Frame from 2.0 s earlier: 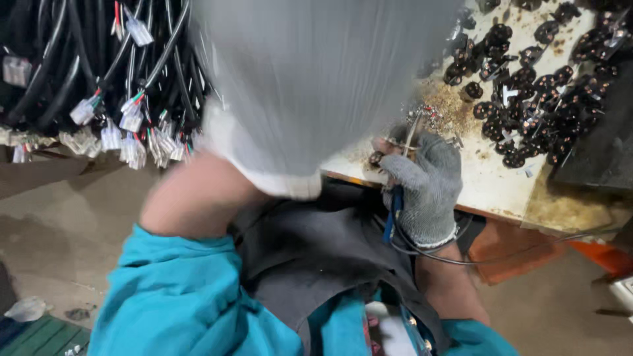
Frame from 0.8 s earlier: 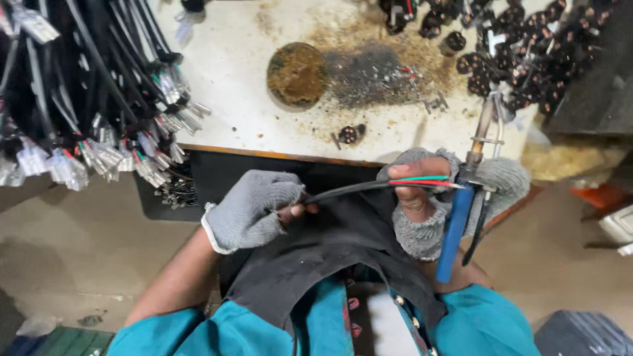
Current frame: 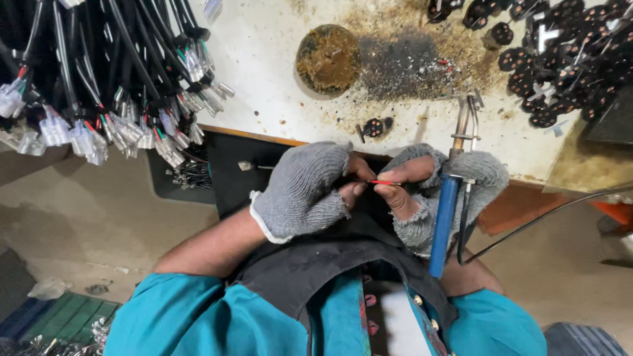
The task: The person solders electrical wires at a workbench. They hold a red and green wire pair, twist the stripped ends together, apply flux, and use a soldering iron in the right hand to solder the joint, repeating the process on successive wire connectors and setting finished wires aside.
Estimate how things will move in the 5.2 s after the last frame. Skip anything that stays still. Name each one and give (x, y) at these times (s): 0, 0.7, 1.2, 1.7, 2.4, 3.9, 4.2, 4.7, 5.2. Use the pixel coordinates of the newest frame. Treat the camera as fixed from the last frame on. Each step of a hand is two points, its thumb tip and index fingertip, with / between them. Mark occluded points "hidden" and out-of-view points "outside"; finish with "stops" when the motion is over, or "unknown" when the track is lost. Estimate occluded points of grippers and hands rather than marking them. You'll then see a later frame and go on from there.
blue-handled soldering iron: (452, 178) (453, 180) (450, 181) (449, 181) (446, 169) (444, 171) (415, 198) (407, 202) (395, 203)
black cable with red and green wires: (331, 176) (324, 167) (323, 167) (323, 165) (323, 164) (297, 151) (301, 153) stops
left hand: (357, 191)/(359, 178) (362, 177)/(358, 167) (362, 176)/(356, 165) (368, 177)/(362, 160) (363, 176)/(358, 161) (345, 160)/(343, 149) (351, 164)/(347, 151) (353, 168)/(349, 149) (357, 160)/(348, 149)
right hand: (385, 183)/(382, 175) (387, 193)/(397, 177) (385, 179)/(397, 174) (386, 176)/(404, 169) (383, 167)/(406, 159) (393, 194)/(401, 155) (386, 209)/(399, 179) (384, 199)/(391, 184) (378, 200)/(393, 208)

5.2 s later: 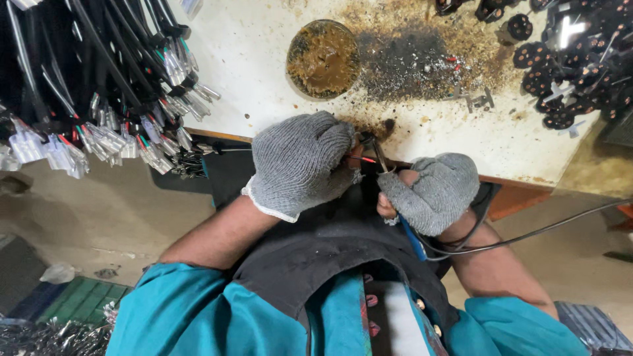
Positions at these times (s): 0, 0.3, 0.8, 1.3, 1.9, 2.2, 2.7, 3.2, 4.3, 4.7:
blue-handled soldering iron: (396, 198) (397, 195) (412, 202) (401, 199) (408, 203) (436, 166) (443, 154) (433, 162) (425, 159) (423, 159)
black cable with red and green wires: (299, 152) (300, 150) (300, 149) (300, 151) (299, 151) (301, 148) (302, 148) (305, 160) (308, 165) (308, 165)
round black connector with copper terminals: (366, 138) (366, 138) (366, 138) (366, 138) (366, 138) (366, 138) (368, 137) hidden (352, 121) (350, 119)
left hand: (356, 157)/(346, 147) (358, 158)/(347, 145) (360, 160)/(347, 143) (361, 156)/(351, 140) (357, 160)/(351, 143) (360, 152)/(346, 144) (355, 159)/(347, 142) (351, 175)/(353, 151) (342, 178)/(342, 162) (346, 179)/(345, 162)
right hand: (379, 195)/(394, 202) (380, 196)/(395, 192) (391, 195)/(397, 181) (381, 194)/(390, 201) (385, 194)/(392, 184) (407, 151)/(416, 136) (381, 152)/(412, 137) (369, 158)/(372, 150) (362, 167)/(371, 164) (366, 171)/(371, 166)

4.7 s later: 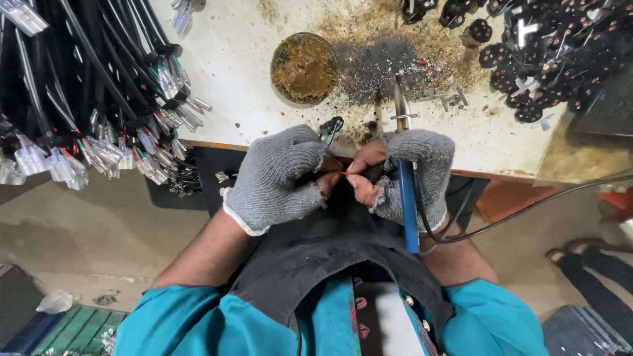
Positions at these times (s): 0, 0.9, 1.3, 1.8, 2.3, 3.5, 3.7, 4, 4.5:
blue-handled soldering iron: (405, 161) (410, 175) (446, 153) (436, 145) (439, 174) (395, 160) (393, 159) (400, 167) (402, 203)
black cable with red and green wires: (297, 173) (295, 178) (225, 109) (223, 108) (308, 184) (288, 165) stops
round black connector with copper terminals: (331, 126) (319, 158) (239, 42) (236, 38) (361, 157) (344, 139) stops
left hand: (333, 184)/(331, 168) (339, 194)/(327, 187) (274, 100)/(255, 101) (269, 98)/(251, 104) (341, 204)/(331, 198) (338, 167)/(326, 142) (339, 164)/(329, 140) (339, 154)/(328, 140) (343, 160)/(331, 144)
right hand: (353, 176)/(358, 171) (358, 196)/(374, 175) (387, 145)/(448, 144) (380, 143)/(408, 131) (363, 168)/(382, 141) (362, 148)/(361, 136) (360, 149)/(360, 136) (353, 171)/(376, 154) (376, 195)/(387, 181)

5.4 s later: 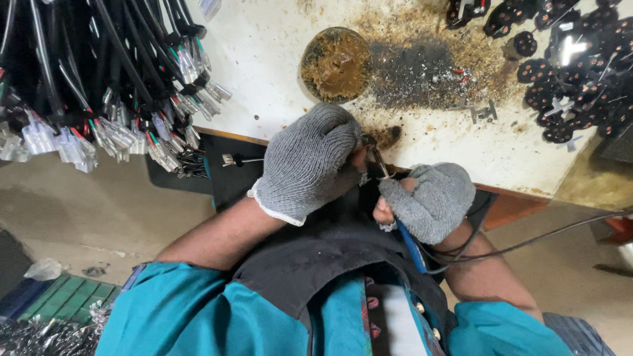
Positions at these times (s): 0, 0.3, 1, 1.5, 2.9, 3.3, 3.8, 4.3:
blue-handled soldering iron: (397, 206) (415, 210) (399, 209) (395, 209) (484, 152) (450, 162) (434, 158) (401, 172)
round black connector with copper terminals: hidden hidden hidden hidden (422, 133) (394, 146) (393, 136) (395, 127)
right hand: (380, 204)/(381, 196) (388, 201)/(394, 188) (377, 199)/(385, 201) (375, 210)/(385, 214) (423, 140)/(450, 130) (398, 159)/(408, 148) (402, 128)/(412, 128) (383, 159)/(399, 146)

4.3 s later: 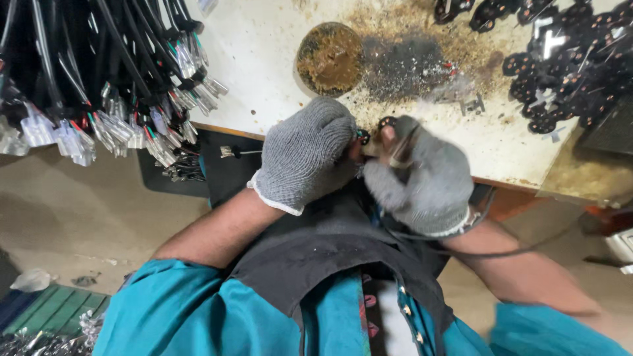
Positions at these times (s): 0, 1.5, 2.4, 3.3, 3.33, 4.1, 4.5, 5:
blue-handled soldering iron: (394, 168) (422, 139) (417, 148) (471, 169) (476, 171) (477, 172) (489, 150) (484, 164)
black cable with red and green wires: hidden hidden outside (329, 181) (332, 182) (319, 177) hidden hidden
round black connector with copper terminals: (387, 124) (392, 120) (367, 125) stops
left hand: (351, 154)/(346, 136) (319, 19)/(314, 3) (97, 35)/(64, 19) (292, 208)/(297, 183) (296, 211)/(302, 184) (275, 198)/(283, 176) (221, 159)/(220, 128) (56, 32)/outside
right hand: (376, 156)/(391, 143) (390, 118)/(396, 111) (366, 135)/(382, 127) (391, 173)/(397, 154) (392, 177)/(398, 158) (412, 183)/(419, 164) (429, 141)/(471, 114) (461, 146)/(456, 123)

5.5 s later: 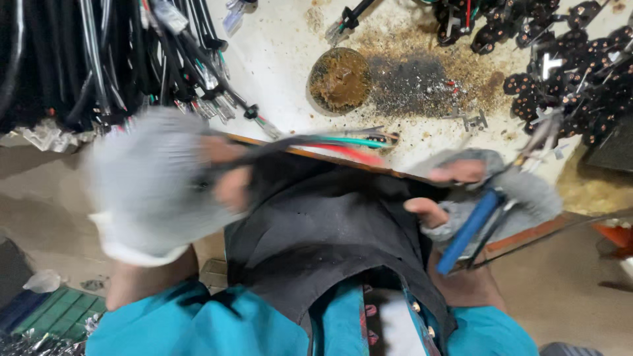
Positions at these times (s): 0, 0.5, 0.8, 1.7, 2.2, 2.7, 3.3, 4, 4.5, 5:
blue-handled soldering iron: (497, 190) (483, 204) (439, 200) (452, 171) (420, 172) (415, 214) (396, 213) (420, 212) (404, 214) (407, 215)
black cable with red and green wires: (255, 154) (332, 200) (339, 202) (262, 126) (303, 163) (307, 158) stops
left hand: (233, 156)/(219, 139) (308, 224)/(313, 195) (346, 222)/(354, 188) (308, 118)/(292, 125) (348, 168)/(337, 160) (360, 160)/(346, 153) (358, 170)/(348, 150) (364, 160)/(350, 148) (367, 162)/(352, 149) (365, 165)/(353, 147)
right hand: (418, 204)/(448, 172) (398, 198)/(410, 186) (383, 199)/(384, 197) (395, 150)/(411, 144) (373, 160)/(387, 156) (383, 218)/(399, 195) (383, 213)/(387, 211) (391, 210)/(402, 190) (386, 213)/(393, 202) (389, 211)/(391, 196)

